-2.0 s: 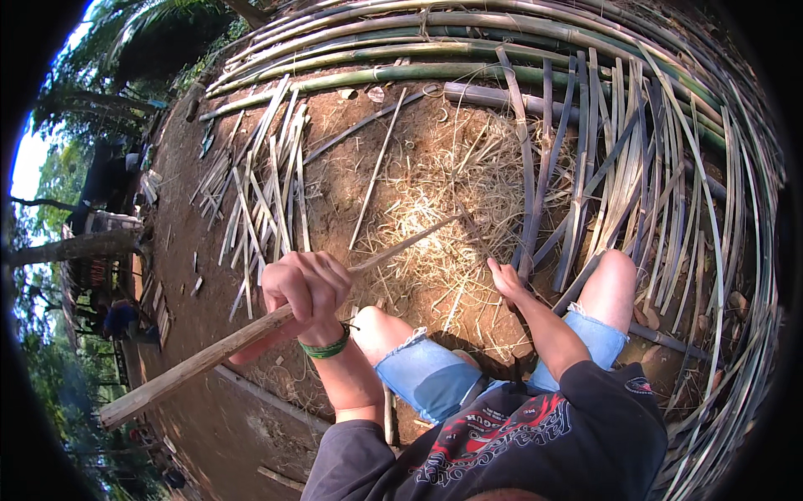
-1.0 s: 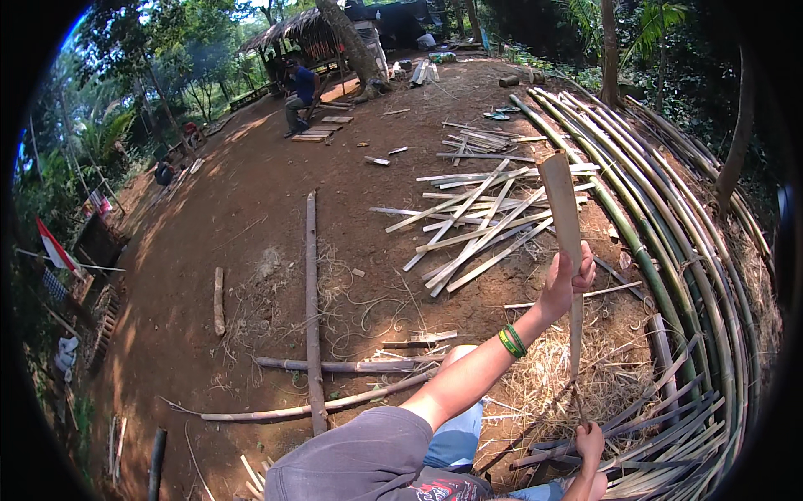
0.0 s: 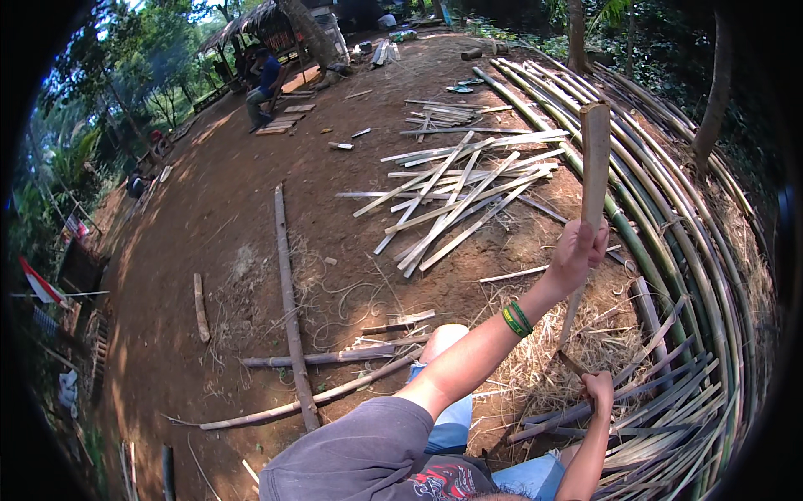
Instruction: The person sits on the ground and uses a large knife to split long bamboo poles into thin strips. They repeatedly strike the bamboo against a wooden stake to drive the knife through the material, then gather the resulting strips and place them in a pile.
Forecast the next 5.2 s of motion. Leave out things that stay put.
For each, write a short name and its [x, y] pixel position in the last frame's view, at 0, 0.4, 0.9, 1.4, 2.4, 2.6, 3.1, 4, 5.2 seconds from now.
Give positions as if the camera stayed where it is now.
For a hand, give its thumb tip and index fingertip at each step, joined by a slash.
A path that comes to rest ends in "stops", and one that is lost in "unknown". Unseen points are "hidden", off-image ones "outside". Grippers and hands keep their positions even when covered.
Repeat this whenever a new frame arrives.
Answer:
wide flat bamboo slat: [590, 225] [593, 223] [602, 227] [561, 220] [473, 243] [469, 247] [455, 263] [427, 208] [472, 240]
thin narrow bamboo strip: [537, 269] [537, 269] [537, 269] [537, 269] [537, 269] [537, 269] [537, 269] [537, 269] [563, 250]
left hand: [581, 226]/[596, 243] [586, 222]/[600, 242] [601, 223]/[612, 242] [549, 207]/[574, 228] [424, 216]/[463, 225] [417, 219]/[450, 230] [398, 220]/[419, 233] [421, 214]/[429, 224] [498, 301]/[495, 287]

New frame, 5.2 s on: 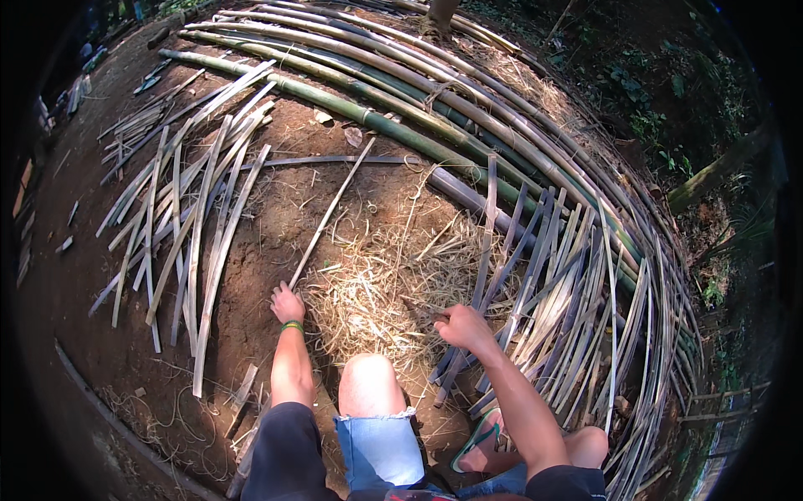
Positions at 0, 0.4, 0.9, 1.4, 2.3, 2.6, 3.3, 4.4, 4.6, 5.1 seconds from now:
large knife with dark handle: [424, 312] [432, 310] [430, 317] [428, 320] [441, 298] [439, 303] [441, 312] [435, 316] stops
thin narrow bamboo strip: [331, 209] [336, 204] [346, 200] [336, 209] [308, 247] [295, 271] stops
left hand: [299, 295]/[284, 283] [299, 288]/[297, 288] [325, 264]/[322, 274] [317, 282]/[320, 288] [337, 336]/[336, 342] [319, 347]/[284, 336] [409, 357]/[388, 342] [446, 400]/[436, 386] [454, 419]/[444, 404] [447, 414]/[442, 401]
right hand: [444, 325]/[446, 321] [450, 323]/[451, 322] [446, 331]/[449, 330] [441, 331]/[445, 330] [458, 293]/[463, 294] [453, 303]/[456, 302] [457, 325]/[463, 317] stops

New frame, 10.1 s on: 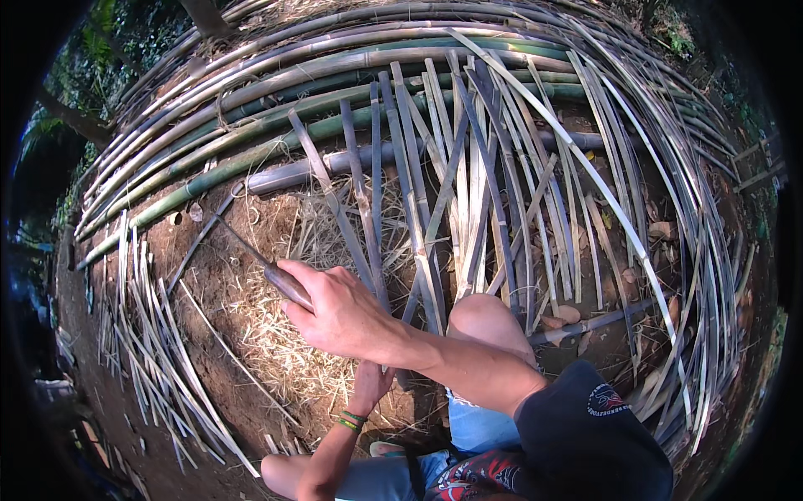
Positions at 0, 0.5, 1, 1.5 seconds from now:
large knife with dark handle: [261, 261] [261, 272] [253, 329] [380, 213]
left hand: [400, 361]/[387, 342] [423, 292]/[402, 286] [476, 288]/[469, 274] [504, 271]/[499, 272]
right hand: [297, 302]/[291, 267] [290, 350]/[287, 281] [306, 419]/[287, 343] [408, 320]/[411, 232]

